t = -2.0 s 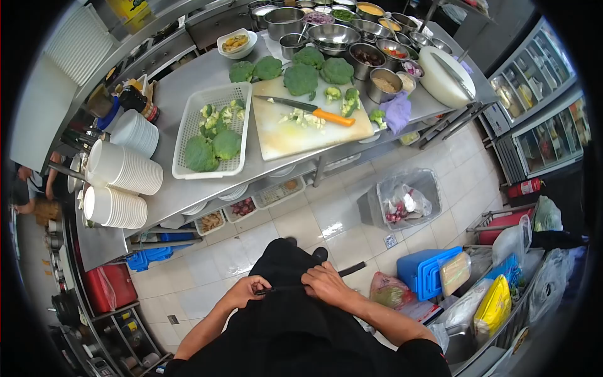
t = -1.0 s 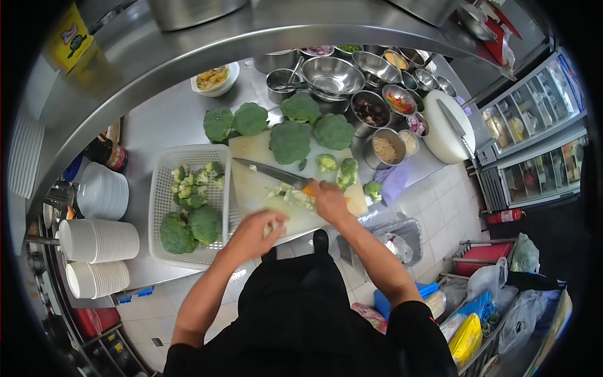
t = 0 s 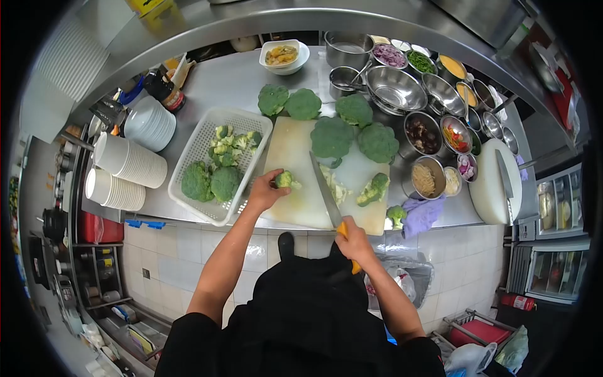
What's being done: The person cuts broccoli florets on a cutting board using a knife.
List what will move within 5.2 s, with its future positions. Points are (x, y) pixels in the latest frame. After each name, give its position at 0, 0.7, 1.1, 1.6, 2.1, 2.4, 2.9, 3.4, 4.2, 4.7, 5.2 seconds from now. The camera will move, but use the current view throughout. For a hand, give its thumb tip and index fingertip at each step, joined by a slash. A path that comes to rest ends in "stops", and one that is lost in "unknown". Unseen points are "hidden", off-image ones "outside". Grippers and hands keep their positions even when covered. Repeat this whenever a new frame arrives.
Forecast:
orange-handled kitchen knife: (335, 215) (328, 233) (328, 231) (332, 232) (318, 229) (319, 225) (312, 229) (320, 235) (332, 228) (327, 235) (325, 231)
small broccoli floret: (285, 180) (284, 179) (283, 180) (274, 171) (281, 173) (283, 177) (282, 179) (298, 178) hidden hidden hidden
broccoli floret with stalk: (367, 196) (367, 196) (367, 196) (367, 196) (367, 196) (367, 196) (367, 196) (367, 196) (355, 180) (292, 177) (291, 176)
left hand: (290, 191)/(283, 172) (289, 188)/(279, 171) (290, 189)/(278, 177) (272, 180)/(267, 162) (282, 176)/(273, 176) (285, 182)/(276, 165) (283, 185)/(274, 172) (295, 186)/(297, 170) (357, 191)/(353, 172) (287, 189)/(277, 174) (285, 188)/(283, 173)
right hand: (340, 232)/(343, 218) (333, 259)/(335, 241) (338, 250)/(338, 235) (337, 249)/(341, 240) (327, 251)/(328, 226) (328, 254)/(329, 227) (325, 257)/(321, 230) (336, 264)/(331, 237) (335, 241)/(334, 217) (340, 259)/(336, 233) (335, 254)/(332, 229)

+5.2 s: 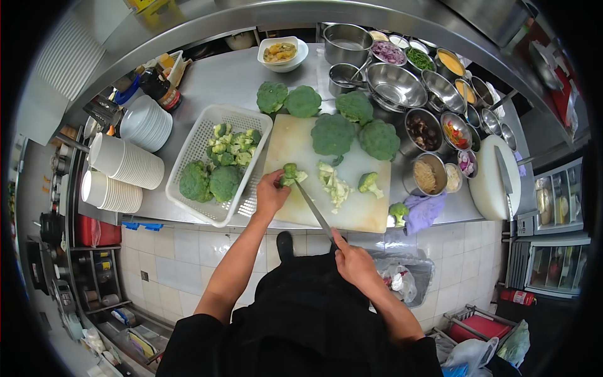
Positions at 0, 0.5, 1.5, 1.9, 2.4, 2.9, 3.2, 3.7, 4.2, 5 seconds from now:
broccoli floret with stalk: (292, 174) (295, 172) (287, 179) (285, 180) (285, 180) (281, 187) (283, 186) hidden hidden hidden
broccoli floret with pale stalk: (370, 184) (370, 184) (370, 184) (370, 184) (370, 184) (370, 184) (370, 184) (370, 184) (295, 173) (290, 187)
left hand: (286, 187)/(283, 172) (288, 177)/(287, 160) (290, 173)/(274, 182) (288, 173)/(275, 187) (285, 173)/(276, 188) (280, 179)/(274, 190) (277, 181)/(275, 185) (358, 185)/(356, 163) (292, 178)/(285, 165) (293, 204)/(282, 194)
right hand: (339, 253)/(335, 228) (344, 252)/(344, 225) (337, 258)/(332, 228) (341, 259)/(333, 231) (340, 257)/(332, 229) (335, 251)/(331, 225) (330, 250)/(326, 225) (329, 242)/(325, 219) (345, 257)/(344, 228) (346, 260)/(343, 232)

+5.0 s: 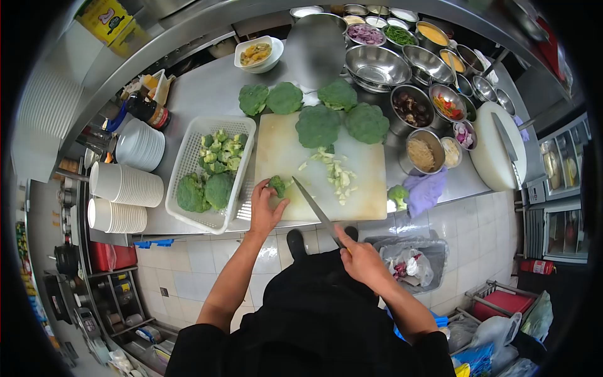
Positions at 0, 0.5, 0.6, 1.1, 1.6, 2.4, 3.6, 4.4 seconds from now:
orange-handled kitchen knife: (332, 229) (330, 229) (326, 229) (313, 222) (340, 227) (326, 221) (331, 222) (323, 223)
broccoli floret with pale stalk: (278, 186) (276, 180) (277, 180) (277, 179) (274, 174) hidden hidden hidden
bright green broccoli floret: (399, 196) (399, 196) (399, 196) (399, 196) (399, 196) (404, 197) (283, 179) (283, 172)
left hand: (286, 201)/(274, 193) (274, 189)/(272, 175) (274, 189)/(273, 173) (273, 190)/(274, 173) (274, 181)/(272, 164) (399, 197)/(410, 184) (288, 182)/(278, 178) (277, 173)/(276, 165)
right hand: (344, 252)/(338, 224) (344, 253)/(336, 225) (341, 255)/(333, 228) (327, 246)/(317, 221) (350, 246)/(348, 220) (339, 240)/(331, 228) (345, 247)/(338, 220) (340, 248)/(329, 223)

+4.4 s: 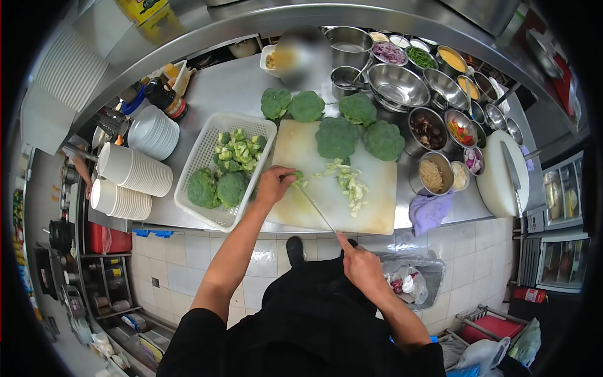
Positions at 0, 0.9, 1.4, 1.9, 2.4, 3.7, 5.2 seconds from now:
orange-handled kitchen knife: (334, 232) (315, 219) (345, 223) (346, 224) (348, 230) (337, 226) (333, 227)
broccoli head: (232, 188) (237, 185) (268, 158) (308, 157) (289, 168) (299, 179) (287, 172)
left hand: (293, 178)/(292, 171) (239, 203)/(245, 177) (256, 153)/(254, 141) (312, 162)/(303, 147) (288, 180)/(282, 156) (302, 195)/(303, 173) (284, 187)/(279, 165)
right hand: (348, 258)/(340, 233) (324, 233)/(320, 212) (354, 246)/(352, 221) (350, 255)/(352, 225) (353, 250)/(355, 224) (345, 247)/(341, 221) (344, 255)/(340, 226)

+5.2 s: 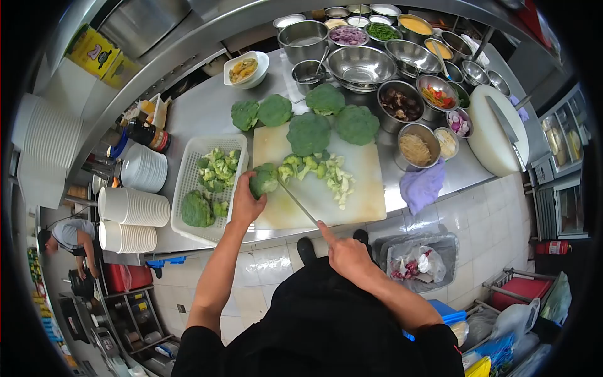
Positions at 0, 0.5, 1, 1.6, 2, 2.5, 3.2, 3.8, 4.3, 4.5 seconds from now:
orange-handled kitchen knife: (316, 223) (310, 216) (307, 220) (307, 223) (310, 225) (300, 218) (331, 221) (314, 230) (328, 214) (319, 225)
left hand: (264, 194)/(254, 174) (265, 193)/(261, 171) (272, 197)/(265, 171) (262, 197)/(254, 178) (265, 196)/(256, 176) (271, 196)/(263, 167) (276, 188)/(273, 167) (272, 193)/(269, 173) (267, 197)/(269, 172) (270, 197)/(266, 176)
right hand: (333, 249)/(322, 222) (326, 242)/(315, 214) (320, 247)/(308, 220) (327, 247)/(312, 220) (328, 251)/(315, 223) (316, 244)/(305, 217) (343, 248)/(338, 218) (331, 259)/(322, 228) (340, 241)/(334, 212) (335, 251)/(327, 222)

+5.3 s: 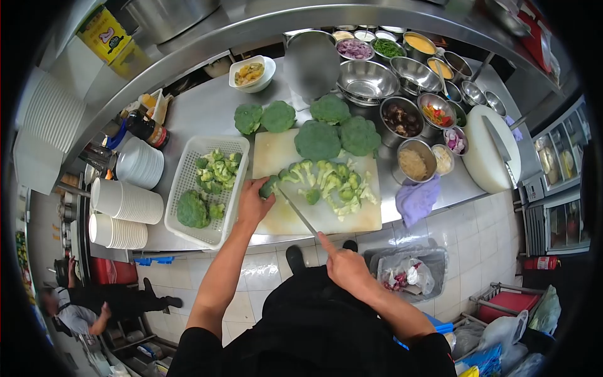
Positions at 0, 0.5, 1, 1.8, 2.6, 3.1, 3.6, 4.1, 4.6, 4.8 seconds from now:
orange-handled kitchen knife: (316, 234) (316, 231) (308, 242) (314, 228) (302, 227) (312, 241) (313, 242) (317, 238) stops
broccoli head: (269, 187) (267, 194) (261, 197) (263, 195) (264, 195) (265, 207) hidden hidden hidden hidden
tiny broccoli floret: hidden hidden hidden hidden hidden hidden (281, 186) (269, 206) (269, 208) (238, 194)
left hand: (271, 196)/(268, 179) (268, 200)/(261, 178) (260, 207)/(254, 188) (267, 201)/(262, 184) (263, 202)/(261, 191) (274, 213)/(258, 205) (283, 197)/(276, 177) (272, 211)/(265, 200) (273, 215)/(266, 204) (239, 200)/(228, 185)
right hand: (331, 259)/(323, 231) (328, 256)/(322, 228) (328, 269)/(318, 241) (328, 252)/(320, 225) (318, 248)/(307, 224) (328, 258)/(317, 232) (327, 255)/(314, 233) (335, 262)/(319, 240) (328, 253)/(319, 233) (331, 251)/(322, 232)

